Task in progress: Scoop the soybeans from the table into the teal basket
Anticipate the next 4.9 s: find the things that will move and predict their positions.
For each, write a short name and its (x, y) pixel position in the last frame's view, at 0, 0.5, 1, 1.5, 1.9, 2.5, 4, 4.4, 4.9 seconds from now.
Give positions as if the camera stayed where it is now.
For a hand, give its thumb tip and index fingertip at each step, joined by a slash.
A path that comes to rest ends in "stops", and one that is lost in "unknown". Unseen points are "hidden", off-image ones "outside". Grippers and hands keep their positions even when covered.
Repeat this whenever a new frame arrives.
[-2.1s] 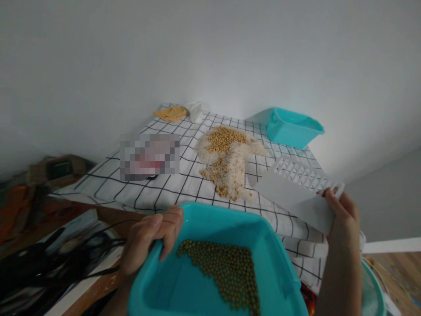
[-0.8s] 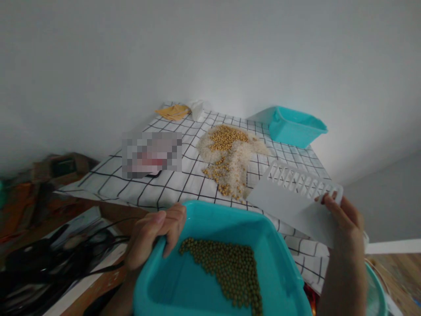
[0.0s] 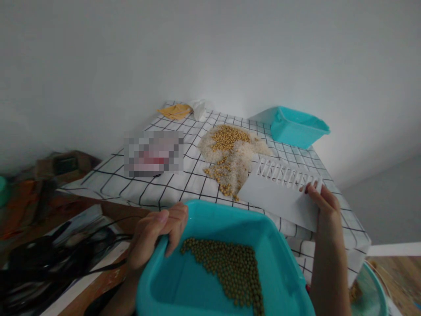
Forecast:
white slotted plastic scraper: (282, 190) (273, 191) (276, 192) (270, 190) (261, 183) (244, 181) (262, 171) (257, 173) (253, 176)
right hand: (307, 187)/(305, 191) (296, 186)/(293, 185) (299, 186)/(296, 185) (292, 182)/(289, 182) (282, 173)/(280, 175) (267, 176)/(265, 180) (284, 171)/(280, 170) (282, 173)/(277, 174) (277, 174)/(272, 178)

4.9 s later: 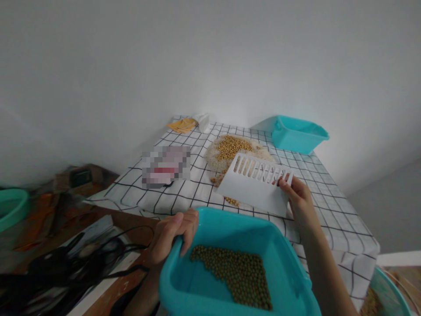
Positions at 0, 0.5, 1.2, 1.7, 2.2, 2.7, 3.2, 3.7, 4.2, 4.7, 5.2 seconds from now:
white slotted plastic scraper: (257, 183) (258, 183) (254, 185) (253, 188) stops
right hand: (279, 180)/(275, 184) (279, 180)/(275, 184) (277, 182)/(274, 187) (275, 183)/(270, 185) (275, 183)/(271, 186) (275, 183)/(273, 188) (273, 183)/(268, 185) stops

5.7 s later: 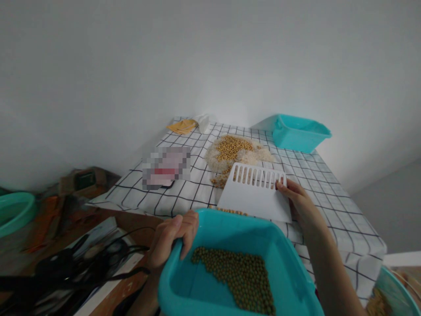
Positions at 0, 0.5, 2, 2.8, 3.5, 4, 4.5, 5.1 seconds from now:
teal plastic basket with soybeans: (236, 269) (237, 268) (236, 268) (237, 268) (236, 268) (236, 268) (237, 268) (221, 264)
white slotted plastic scraper: (255, 191) (258, 189) (254, 190) (258, 188) (255, 192) (256, 187) (241, 182) (237, 181)
left hand: (181, 213)/(180, 263) (180, 214)/(180, 262) (181, 216)/(180, 262) (180, 214)/(181, 262) (181, 215)/(181, 262) (181, 213)/(181, 261) (179, 215)/(180, 261) (167, 208)/(166, 258)
right hand: (275, 184)/(269, 182) (277, 182)/(272, 180) (274, 183)/(269, 184) (277, 183)/(272, 179) (275, 184)/(270, 182) (276, 183)/(271, 182) (261, 179)/(258, 183) (255, 173)/(251, 177)

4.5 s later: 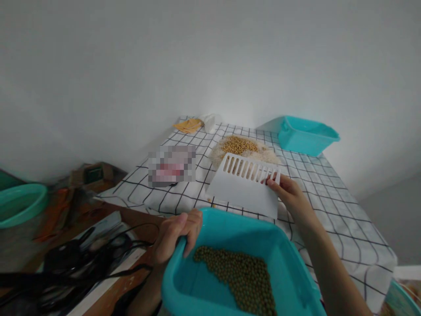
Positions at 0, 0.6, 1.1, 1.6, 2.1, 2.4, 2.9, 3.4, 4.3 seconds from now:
teal plastic basket with soybeans: (239, 269) (224, 264) (219, 263) (226, 265) (248, 269) (247, 270) (247, 271) (247, 271) (234, 268)
white slotted plastic scraper: (245, 183) (241, 181) (243, 188) (266, 179) (260, 179) (273, 172) (269, 175) (264, 177) (256, 178)
left hand: (184, 212)/(183, 259) (172, 205)/(169, 255) (167, 203)/(166, 248) (173, 204)/(172, 250) (196, 209)/(191, 256) (195, 210)/(191, 257) (194, 212)/(191, 257) (192, 205)/(189, 253) (179, 207)/(178, 256)
right hand: (266, 180)/(263, 184) (260, 174)/(255, 178) (262, 180)/(258, 183) (288, 177)/(282, 177) (283, 178)/(279, 180) (297, 175)/(291, 172) (292, 178)/(288, 179) (286, 177)/(283, 180) (278, 178)/(275, 182)

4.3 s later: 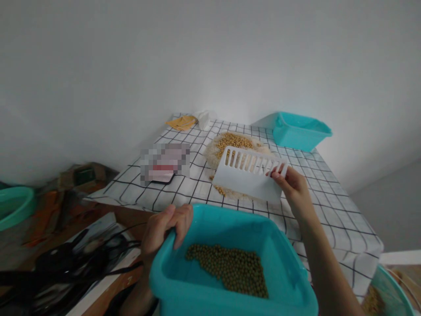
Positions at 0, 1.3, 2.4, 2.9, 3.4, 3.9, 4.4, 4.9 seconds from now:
white slotted plastic scraper: (251, 174) (249, 182) (247, 179) (260, 171) (251, 174) (242, 180) stops
right hand: (273, 173)/(269, 178) (272, 179)/(268, 183) (268, 180)/(265, 185) (284, 173)/(280, 176) (273, 176)/(271, 181) (265, 178)/(262, 182) (261, 180)/(258, 184) (259, 177)/(256, 180)

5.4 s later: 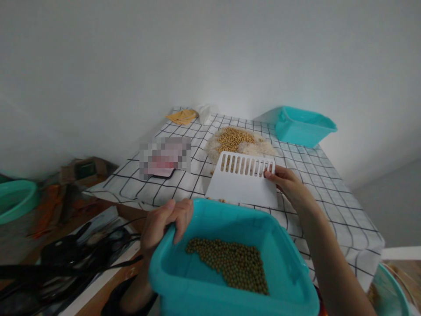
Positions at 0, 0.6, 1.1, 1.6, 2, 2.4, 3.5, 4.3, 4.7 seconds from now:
white slotted plastic scraper: (243, 178) (247, 180) (261, 177) (259, 182) (258, 180) (255, 183) (257, 184) (280, 171) (275, 176)
right hand: (263, 173)/(260, 177) (264, 173)/(260, 175) (280, 171)/(274, 170) (278, 174)/(274, 175) (277, 174)/(273, 175) (272, 177)/(271, 178) (276, 177)/(271, 178) (304, 170)/(299, 170) (298, 175)/(294, 175)

